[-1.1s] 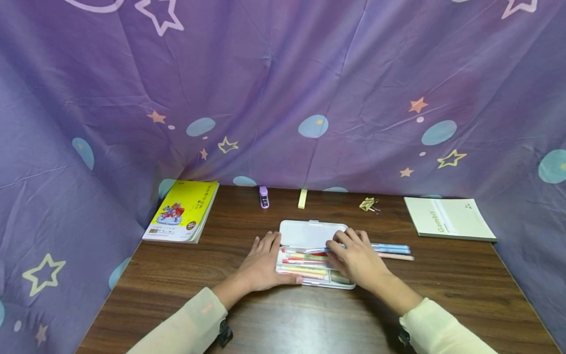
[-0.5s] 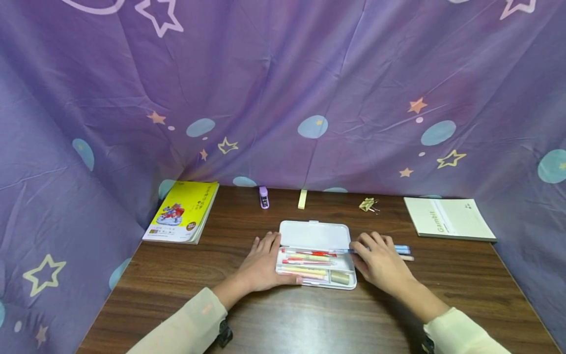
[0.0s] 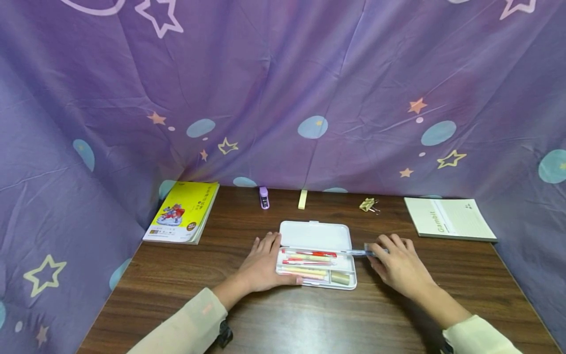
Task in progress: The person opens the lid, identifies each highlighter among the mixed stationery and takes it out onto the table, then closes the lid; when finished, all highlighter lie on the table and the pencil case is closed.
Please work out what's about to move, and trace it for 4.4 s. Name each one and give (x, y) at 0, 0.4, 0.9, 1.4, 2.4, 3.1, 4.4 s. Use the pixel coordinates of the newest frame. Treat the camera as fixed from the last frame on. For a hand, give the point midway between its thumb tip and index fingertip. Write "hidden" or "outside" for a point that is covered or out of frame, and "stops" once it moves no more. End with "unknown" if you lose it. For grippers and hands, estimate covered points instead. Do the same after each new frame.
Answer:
blue highlighter: (364, 253) (378, 257) (386, 261) stops
right hand: (374, 252) (385, 255) (393, 258) (395, 259) (394, 257) (348, 255) (318, 258)

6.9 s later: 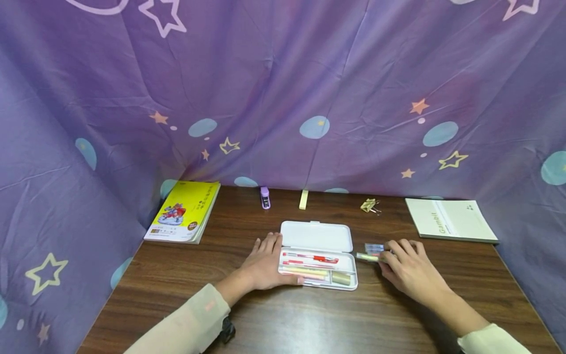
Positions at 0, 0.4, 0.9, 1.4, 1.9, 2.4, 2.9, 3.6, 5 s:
yellow highlighter: (378, 259) (389, 265) stops
right hand: (387, 258) (398, 265) (398, 264) (398, 262) (395, 259) (343, 257) (316, 271) (315, 270) (317, 261)

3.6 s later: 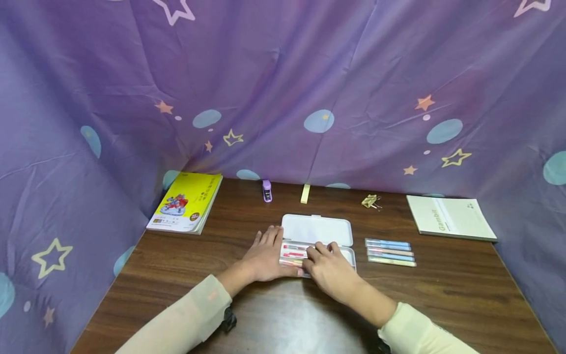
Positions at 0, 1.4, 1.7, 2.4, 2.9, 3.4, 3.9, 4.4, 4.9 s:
orange highlighter: (305, 263) (309, 256) (321, 254) (360, 254) (385, 261) (390, 267) stops
right hand: (316, 264) (318, 254) (330, 250) (369, 254) (392, 261) (399, 267) (400, 266) (400, 265) (365, 254)

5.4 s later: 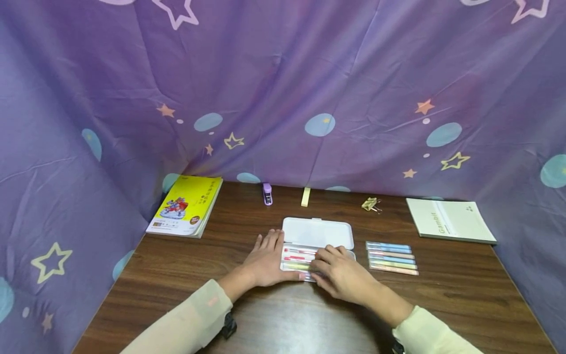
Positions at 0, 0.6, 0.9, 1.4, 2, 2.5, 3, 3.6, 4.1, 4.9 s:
pink-purple highlighter: (307, 274) (307, 274) (308, 275) (308, 274) (312, 265) (328, 257) (356, 256) (385, 269) (394, 275) (396, 275)
right hand: (319, 269) (319, 273) (320, 272) (321, 272) (325, 268) (340, 256) (369, 255) (399, 268) (408, 273) (410, 273)

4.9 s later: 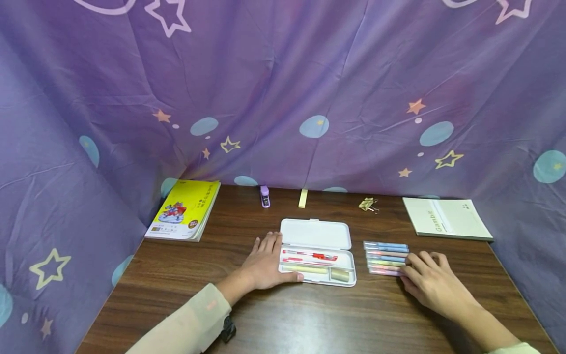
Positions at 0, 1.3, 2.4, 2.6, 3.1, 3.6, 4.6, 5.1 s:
yellow highlighter: (306, 268) (306, 268) (304, 268) (304, 267) (308, 263) (312, 261) (347, 256) (372, 259)
right hand: (407, 271) (325, 266) (315, 269) (315, 268) (320, 264) (323, 260) (358, 256) (380, 260)

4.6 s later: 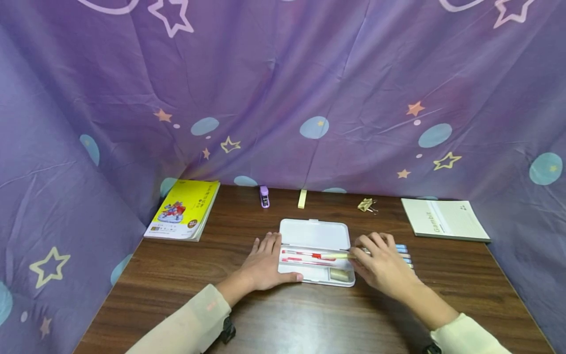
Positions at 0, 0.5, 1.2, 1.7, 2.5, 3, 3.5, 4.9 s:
yellow highlighter: (346, 256) (371, 259) (389, 272) (393, 277) (394, 279) (395, 279) (386, 279) hidden
right hand: (357, 256) (379, 260) (401, 273) (407, 277) (405, 278) (405, 278) (389, 266) (344, 222)

